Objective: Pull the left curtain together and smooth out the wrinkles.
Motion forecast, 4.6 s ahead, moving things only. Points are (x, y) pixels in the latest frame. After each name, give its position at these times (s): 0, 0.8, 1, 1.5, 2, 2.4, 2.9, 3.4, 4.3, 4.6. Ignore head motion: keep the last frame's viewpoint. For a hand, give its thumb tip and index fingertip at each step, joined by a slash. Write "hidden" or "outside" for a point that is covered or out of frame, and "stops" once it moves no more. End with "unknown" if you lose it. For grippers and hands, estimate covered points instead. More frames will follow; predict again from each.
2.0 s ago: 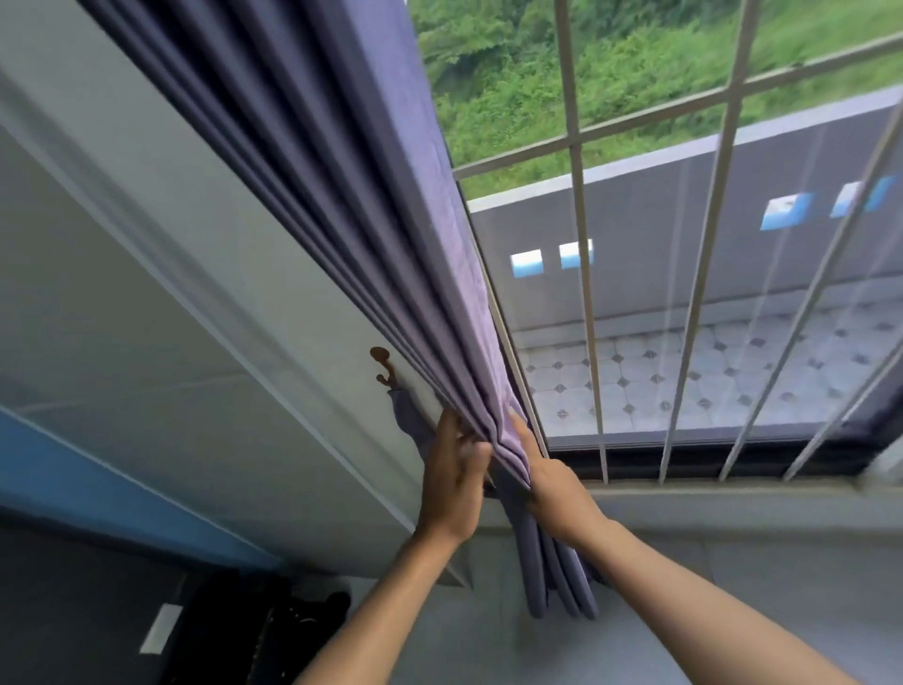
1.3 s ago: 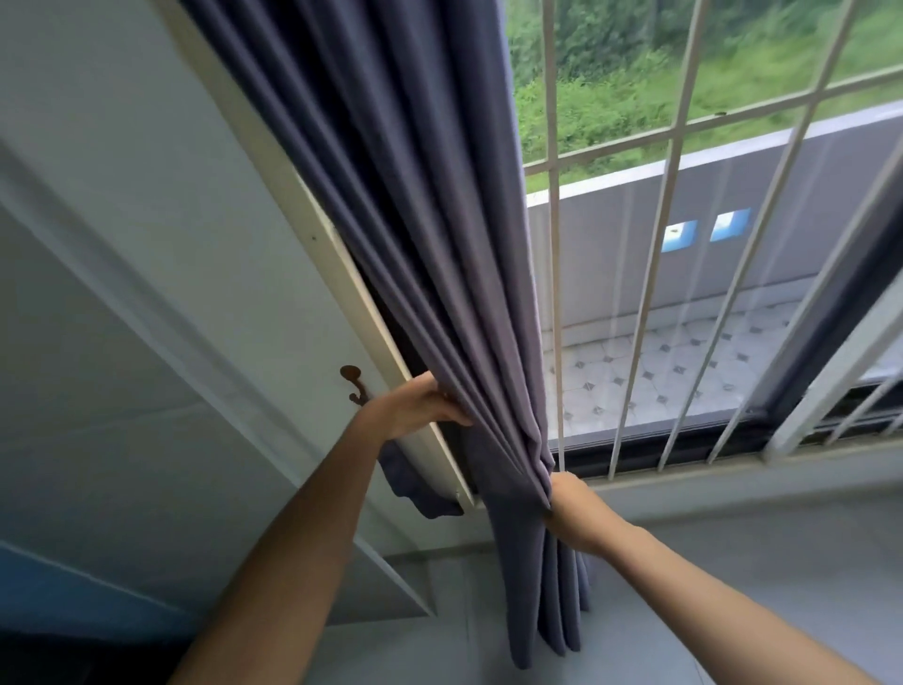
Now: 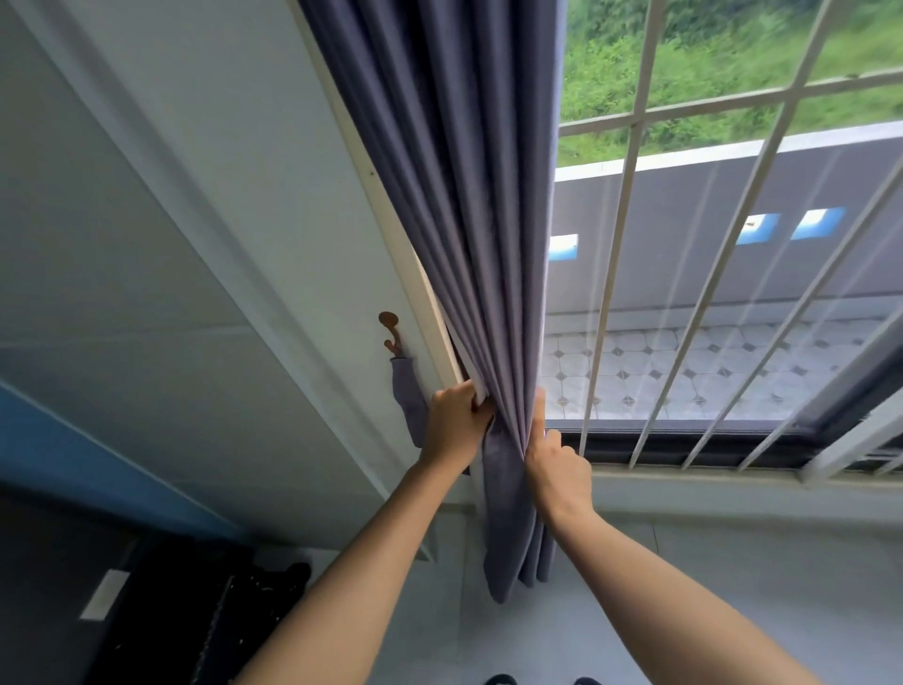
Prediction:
purple pleated curtain: (487, 261) (497, 274) (505, 265) (481, 273) (465, 250) (470, 263) (478, 273) (452, 281) (486, 281) (498, 281)
left hand: (490, 390)/(476, 420) (509, 384)/(499, 399) (521, 385)/(513, 401) (503, 381)/(497, 402) (510, 384)/(498, 395) (522, 381)/(484, 372) (507, 376)/(502, 384) (498, 374)/(495, 389) (505, 384)/(488, 377) (503, 383)/(495, 398)
right hand: (553, 457)/(552, 393) (534, 457)/(533, 416) (534, 434)/(537, 379) (501, 409)/(506, 402) (488, 418)/(492, 382) (492, 427)/(490, 412) (492, 424)/(514, 391) (485, 420)/(507, 376) (503, 418)/(516, 399) (497, 426)/(511, 409)

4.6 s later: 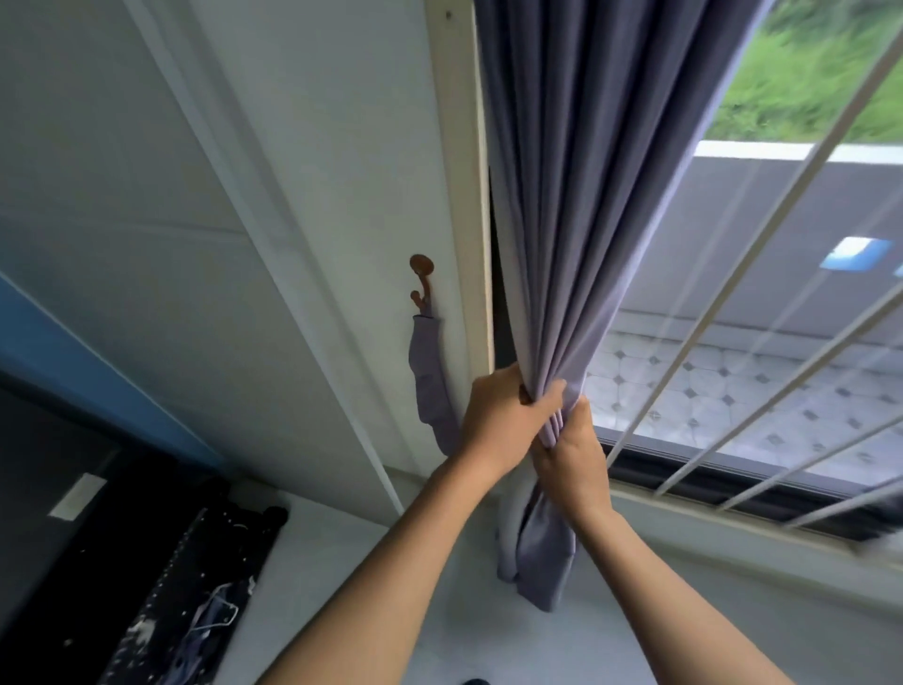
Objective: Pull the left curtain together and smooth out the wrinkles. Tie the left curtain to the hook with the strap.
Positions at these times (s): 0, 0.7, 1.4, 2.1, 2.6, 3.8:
purple pleated curtain: (578, 240) (564, 244) (565, 252) (578, 256) (575, 255) (547, 196)
purple fabric tieback strap: (432, 386) (432, 386) (432, 386) (437, 394) (445, 392) (525, 464)
left hand: (559, 377)/(543, 394) (552, 371)/(519, 358) (551, 376)/(518, 393) (424, 356)/(418, 332) (455, 356)/(439, 350) (563, 482)/(565, 488)
right hand: (531, 427)/(553, 409) (545, 408)/(540, 369) (526, 415)/(542, 403) (529, 400)/(546, 400) (533, 403)/(548, 398) (520, 418)/(534, 425)

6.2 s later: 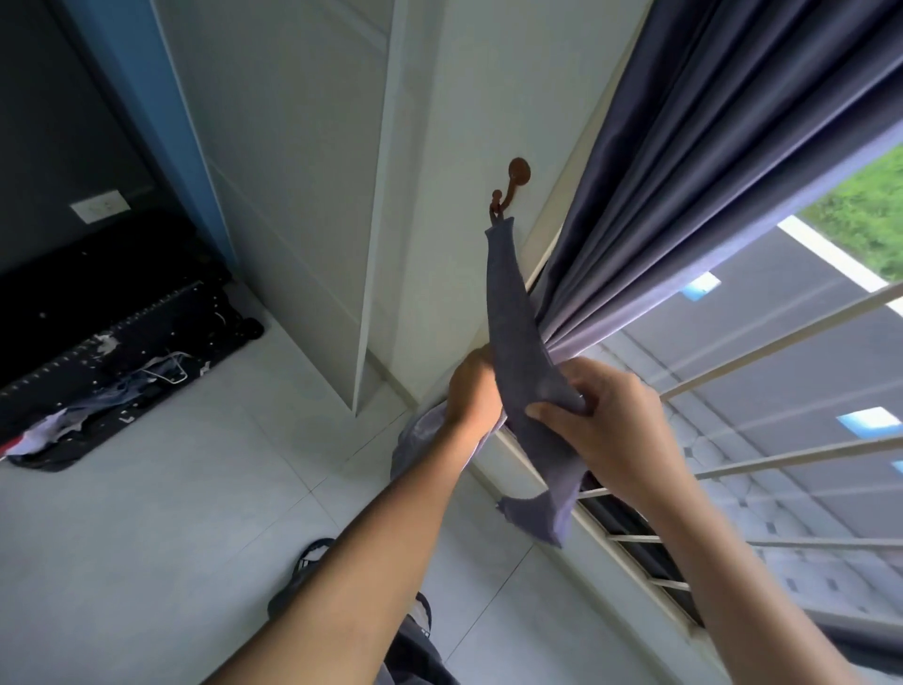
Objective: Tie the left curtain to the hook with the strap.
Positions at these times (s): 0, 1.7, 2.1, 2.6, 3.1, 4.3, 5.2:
purple pleated curtain: (670, 212) (696, 213) (687, 181) (609, 189) (606, 180) (573, 183) (677, 230)
purple fabric tieback strap: (533, 388) (515, 355) (527, 359) (525, 368) (541, 385) (508, 390) (523, 379)
left hand: (490, 364)/(491, 347) (528, 408)/(524, 391) (549, 313)/(540, 319) (519, 338)/(533, 334) (526, 342)/(525, 351) (490, 396)/(461, 407) (515, 458)/(526, 463)
right hand: (536, 408)/(544, 400) (522, 381)/(520, 372) (524, 375)/(527, 351) (511, 367)/(516, 351) (533, 380)/(563, 363) (518, 414)/(526, 395) (519, 411)/(534, 430)

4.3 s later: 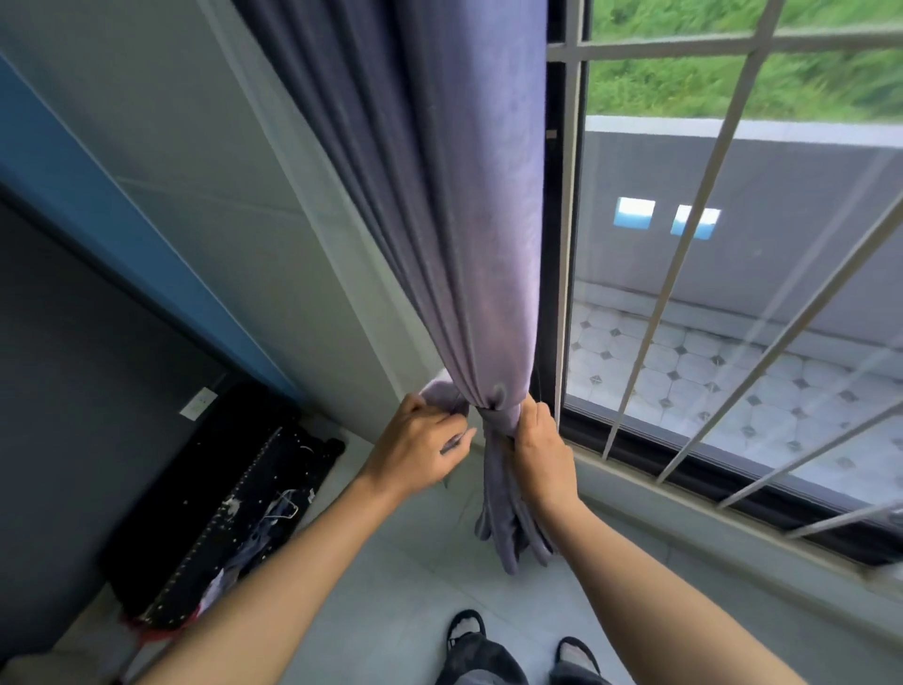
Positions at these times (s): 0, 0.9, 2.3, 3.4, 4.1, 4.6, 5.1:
purple pleated curtain: (463, 240) (534, 241) (566, 225) (549, 231) (529, 241) (522, 237) (526, 211)
purple fabric tieback strap: (487, 412) (491, 398) (531, 396) (525, 394) (511, 393) (501, 392) (505, 385)
left hand: (466, 423)/(444, 442) (518, 464)/(528, 464) (523, 405)/(517, 407) (533, 415)/(523, 412) (516, 413)/(516, 420) (468, 408)/(450, 371) (490, 356)/(478, 366)
right hand: (511, 426)/(514, 408) (489, 425)/(515, 435) (552, 423)/(570, 431) (553, 377)/(559, 371) (498, 399)/(511, 382) (501, 393)/(511, 374) (511, 384)/(517, 366)

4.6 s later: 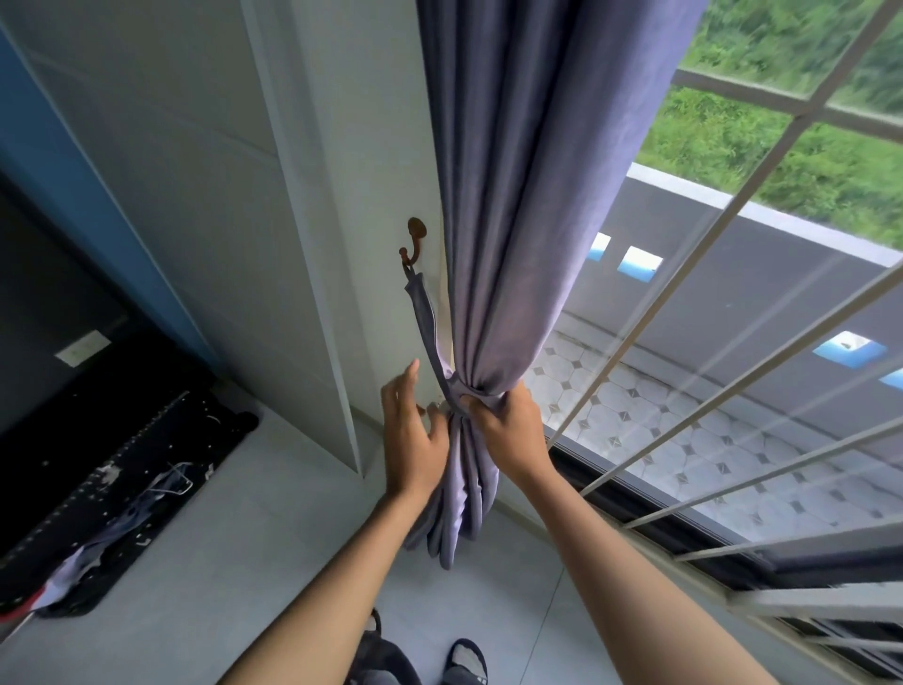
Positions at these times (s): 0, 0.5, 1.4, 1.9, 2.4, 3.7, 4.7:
purple pleated curtain: (519, 240) (526, 215) (573, 173) (598, 196) (594, 191) (597, 185) (584, 205)
purple fabric tieback strap: (466, 394) (471, 388) (451, 389) (426, 367) (421, 357) (445, 348) (445, 348)
left hand: (428, 405)/(415, 364) (462, 355)/(448, 364) (440, 325)/(442, 319) (409, 257)/(418, 272) (395, 245)/(387, 242) (447, 393)/(446, 380) (438, 377)/(429, 388)
right hand: (468, 396)/(479, 378) (476, 388)/(484, 371) (465, 425)/(464, 412) (453, 409)/(450, 403) (452, 398)/(451, 395) (465, 384)/(469, 391) (470, 409)/(466, 422)

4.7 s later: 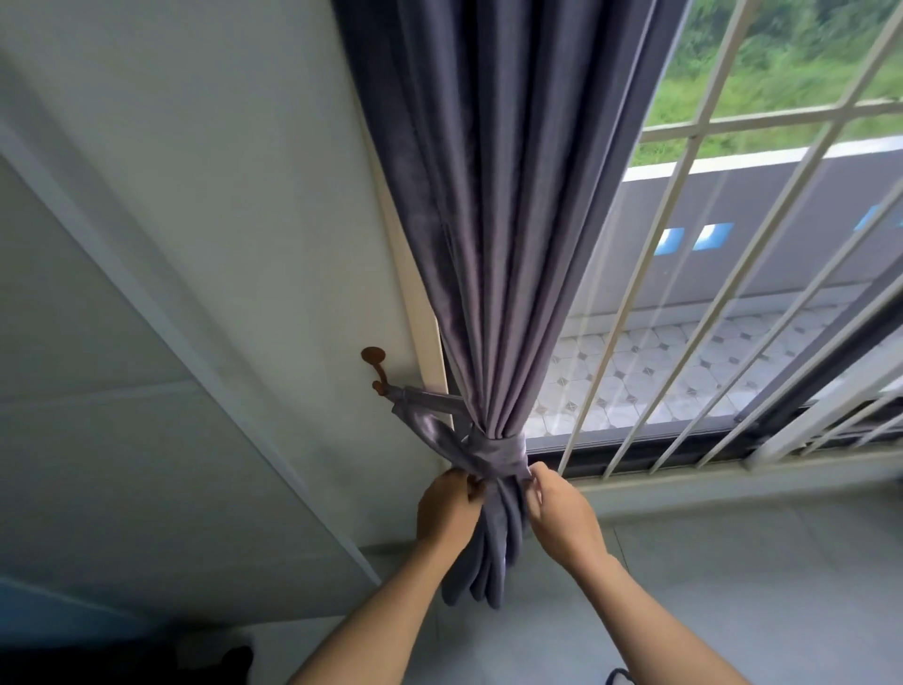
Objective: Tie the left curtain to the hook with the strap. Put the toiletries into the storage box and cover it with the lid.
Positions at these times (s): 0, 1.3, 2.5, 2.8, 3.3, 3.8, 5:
purple pleated curtain: (504, 254) (497, 232) (512, 225) (500, 224) (496, 237) (482, 245) hidden
purple fabric tieback strap: (487, 452) (482, 442) (502, 437) (488, 442) (481, 444) (481, 444) hidden
left hand: (479, 474)/(474, 489) (474, 448)/(462, 451) (491, 413)/(478, 421) (493, 468)/(473, 486) (473, 455)/(467, 460) (481, 472)/(471, 477) outside
right hand: (529, 481)/(535, 495) (499, 427)/(505, 410) (540, 417)/(544, 434) (540, 464)/(538, 460) (534, 472)/(531, 477) (537, 475)/(534, 477) outside

